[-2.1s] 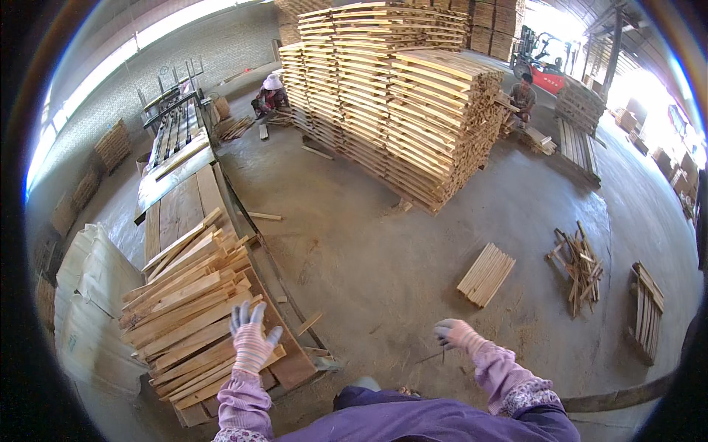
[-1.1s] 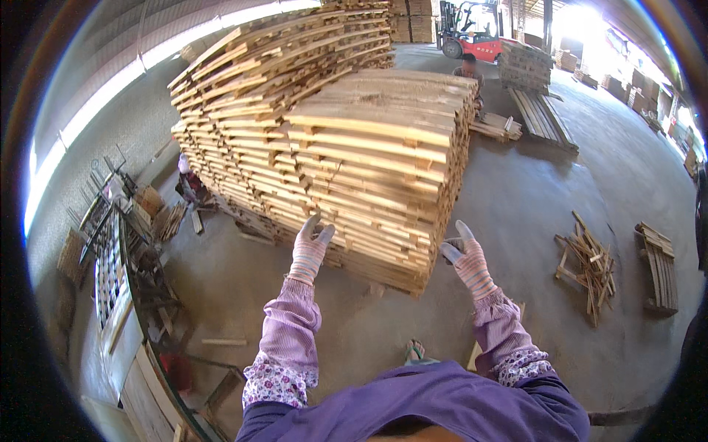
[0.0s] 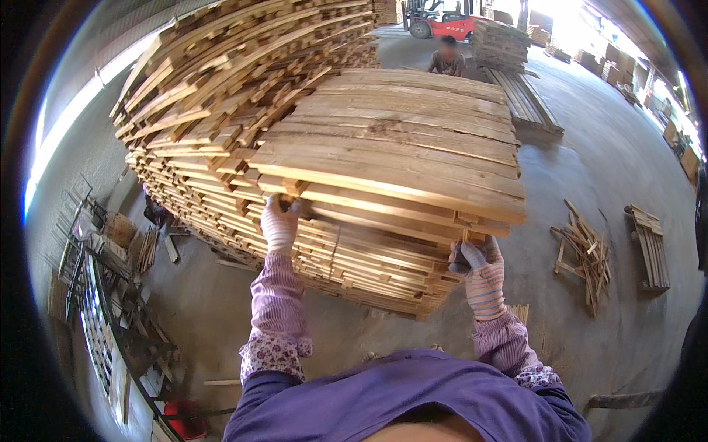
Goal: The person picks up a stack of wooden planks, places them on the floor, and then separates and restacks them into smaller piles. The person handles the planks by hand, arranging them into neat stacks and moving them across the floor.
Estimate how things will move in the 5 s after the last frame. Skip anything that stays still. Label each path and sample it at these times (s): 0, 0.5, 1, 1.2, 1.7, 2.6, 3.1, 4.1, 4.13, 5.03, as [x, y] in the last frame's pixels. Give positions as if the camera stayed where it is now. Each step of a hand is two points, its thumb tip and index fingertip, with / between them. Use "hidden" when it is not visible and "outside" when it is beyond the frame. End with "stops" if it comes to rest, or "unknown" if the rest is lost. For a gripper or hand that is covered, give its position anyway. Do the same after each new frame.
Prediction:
layered stack of wooden planks: [393, 144] [451, 158] [431, 160] [436, 170] [452, 182] [564, 241] [550, 299] [569, 304] [569, 302] [576, 295]
left hand: [300, 200]/[285, 195] [347, 267]/[350, 256] [338, 256]/[331, 239] [348, 261]/[342, 245] [324, 250]/[320, 237] [466, 229]/[465, 225] [490, 245]/[487, 243] [502, 231]/[499, 234] [502, 231]/[499, 234] [506, 218]/[509, 214]
right hand: [464, 243]/[471, 233] [550, 239]/[533, 234] [532, 195]/[519, 189] [543, 214]/[531, 207] [552, 269]/[546, 259] [532, 373]/[531, 374] [491, 405]/[490, 408] [478, 425]/[478, 426] [479, 424]/[479, 425] [669, 352]/[672, 350]

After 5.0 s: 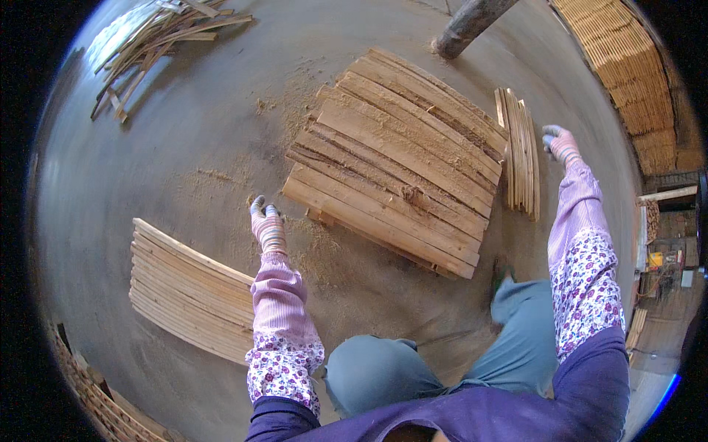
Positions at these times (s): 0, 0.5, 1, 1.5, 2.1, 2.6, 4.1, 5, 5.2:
dark bark-covered plank: [429, 110] [429, 110] [429, 110] [444, 128] [458, 153] [401, 34] hidden hidden hidden
tan wooden plank: hidden hidden hidden hidden hidden [446, 153] [449, 142] [425, 347] [430, 356]
sawdust-covered wooden plank: hidden hidden hidden hidden hidden [450, 166] [450, 166] [412, 152] [409, 137]
left hand: [270, 205]/[264, 197] [321, 184]/[312, 164] [411, 107]/[399, 84] [343, 69]/[317, 64] [358, 84]/[332, 93] [367, 253]/[344, 253] [467, 237]/[457, 218] [415, 370]/[405, 362] [417, 380]/[408, 373]
right hand: [543, 140]/[541, 132] [510, 176]/[509, 167] [495, 168]/[496, 158] [497, 172]/[498, 162] [525, 211]/[516, 213] [442, 67]/[422, 51] [452, 167]/[450, 149] [453, 177]/[451, 159] [456, 167]/[453, 156]

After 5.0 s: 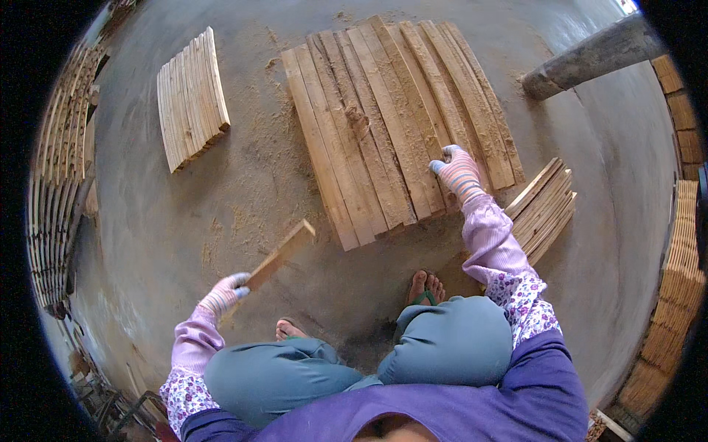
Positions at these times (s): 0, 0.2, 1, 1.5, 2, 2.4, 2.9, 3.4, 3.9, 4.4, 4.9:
tan wooden plank: [265, 269] [273, 293] [260, 309] [260, 309] [260, 309] hidden hidden hidden hidden hidden hidden
sawdust-covered wooden plank: [412, 105] [418, 89] [434, 100] [436, 107] [436, 107] [436, 107] [436, 107] [436, 107] [436, 107] [436, 107] hidden
knotty wooden plank: [358, 127] [358, 127] [358, 127] [365, 104] [258, 271] [259, 288] [272, 287] stops
bark-edged wooden plank: [376, 124] [376, 124] [376, 124] [379, 126] [382, 128] [368, 114] [259, 201] [250, 232] [233, 257] [278, 261] [278, 261]
light wooden plank: hidden hidden hidden hidden hidden hidden [394, 118] [394, 118] [379, 109] [467, 73] [467, 119]
left hand: [252, 290]/[255, 278] [255, 308]/[256, 297] [397, 227]/[396, 185] [417, 221]/[406, 168] [261, 281]/[262, 267] [274, 290]/[272, 277] [255, 167]/[251, 162] [247, 257]/[235, 235] [239, 266]/[232, 246] [255, 264]/[247, 243] [273, 238]/[269, 217]
right hand: [436, 162]/[451, 149] [445, 153]/[454, 145] [443, 166]/[462, 139] [393, 175]/[390, 168] [394, 180]/[394, 170] [359, 199]/[377, 167] [326, 274]/[319, 250] [394, 181]/[415, 147] [402, 166]/[407, 152] [477, 141]/[485, 125] [512, 138]/[466, 138]

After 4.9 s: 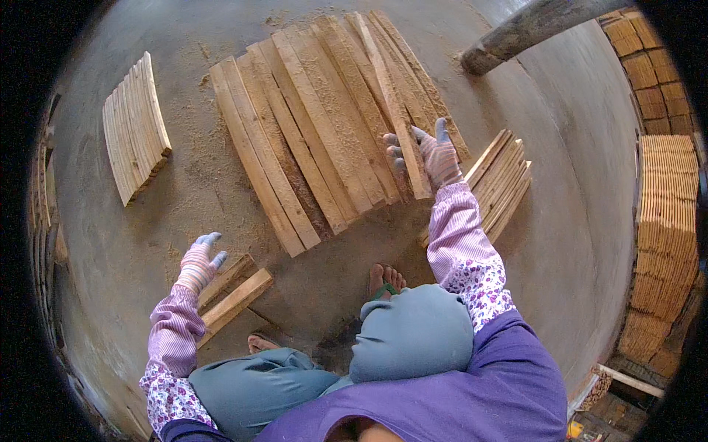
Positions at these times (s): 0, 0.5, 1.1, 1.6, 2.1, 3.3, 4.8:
light wooden plank: [393, 105] [366, 81] [465, 146] [517, 235] [499, 222] [478, 233] [478, 233]
pair of pale planks: [260, 157] [260, 157] [260, 157] [259, 158] [230, 183] [139, 190] [210, 201]
reddish bark plank: [288, 166] [288, 166] [288, 166] [288, 166] [288, 166] [255, 149] [263, 324]
smooth wooden plank: hidden hidden hidden hidden [262, 175] [260, 188] [238, 143]
left hand: [223, 257]/[216, 236] [224, 257]/[218, 237] [251, 203]/[232, 179] [268, 176]/[232, 155] [243, 175]/[242, 175] [149, 169]/[150, 170] [206, 199]/[227, 193]
right hand: [444, 117]/[397, 125] [391, 151]/[401, 122] [455, 202]/[464, 182] [494, 252]/[505, 254] [498, 223]/[517, 222] [309, 224]/[303, 201] [266, 194]/[271, 169]

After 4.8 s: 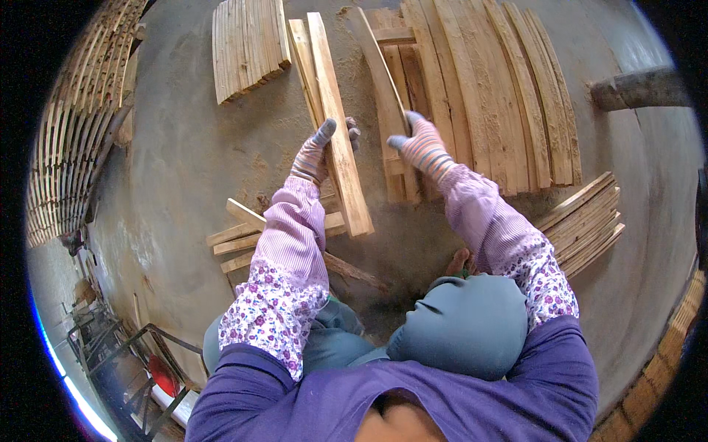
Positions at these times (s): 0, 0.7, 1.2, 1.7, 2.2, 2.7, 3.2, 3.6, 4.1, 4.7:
pair of pale planks: [330, 124] [398, 98] [401, 96] [387, 102] [390, 74] stops
smooth wooden plank: [382, 77] [589, 286] [579, 262] [599, 251] [599, 251] hidden hidden hidden hidden hidden
tan wooden plank: [426, 94] [426, 94] [426, 94] [438, 76] [614, 263] [579, 268] [601, 255] stops
pale wooden plank: hidden hidden [473, 88] [473, 88] [448, 85] [457, 94] [463, 85] [421, 91] [420, 73] [420, 73]
dusty wooden plank: hidden hidden hidden hidden [490, 82] [490, 82] [490, 82] [490, 82] [478, 86] [496, 65]
left hand: [328, 120]/[347, 123] [428, 110]/[407, 99] [431, 105]/[403, 94] [417, 109]/[373, 93] [461, 114]/[437, 94] [428, 83]/[444, 93] [429, 95]/[418, 85] [427, 128]/[398, 86] [433, 125]/[406, 84] [433, 127]/[403, 87]
right hand: [388, 139]/[399, 117] [574, 293]/[576, 297] [575, 260]/[581, 264] [451, 145]/[462, 121] [588, 292]/[592, 293] [569, 279]/[573, 282] [446, 169]/[446, 152] [450, 155]/[471, 124] [481, 143]/[473, 131] [499, 137]/[499, 125]

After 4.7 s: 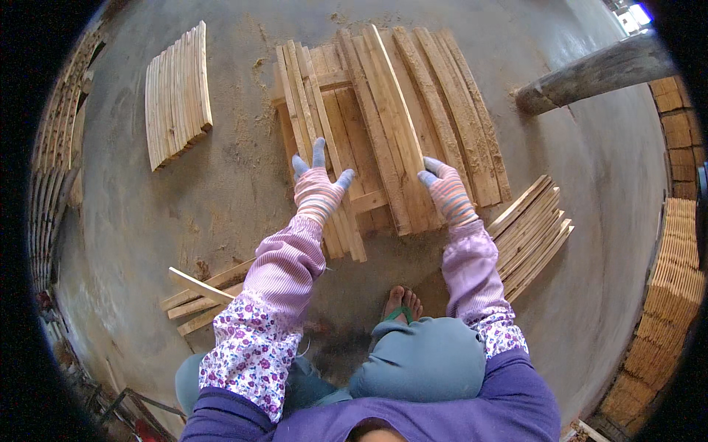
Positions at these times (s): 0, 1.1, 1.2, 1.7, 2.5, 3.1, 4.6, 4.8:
dusty wooden plank: [398, 105] [354, 96] [401, 97] [403, 113] [385, 144] [536, 294] [540, 272] [540, 272]
splintered knotty plank: hidden hidden hidden hidden hidden [398, 139] [394, 135] [351, 139]
left hand: [347, 175]/[315, 140] [353, 179]/[311, 140] [359, 177]/[321, 138] [353, 177]/[311, 137] [353, 176]/[314, 133] [343, 175]/[307, 133] [364, 177]/[326, 131] [352, 195]/[375, 150]
right hand: [415, 175]/[417, 161] [380, 166]/[392, 139] [404, 160]/[420, 135] [410, 161]/[405, 152] [374, 187]/[392, 146] [517, 303]/[528, 303] [416, 214]/[411, 185] [407, 239]/[389, 207]

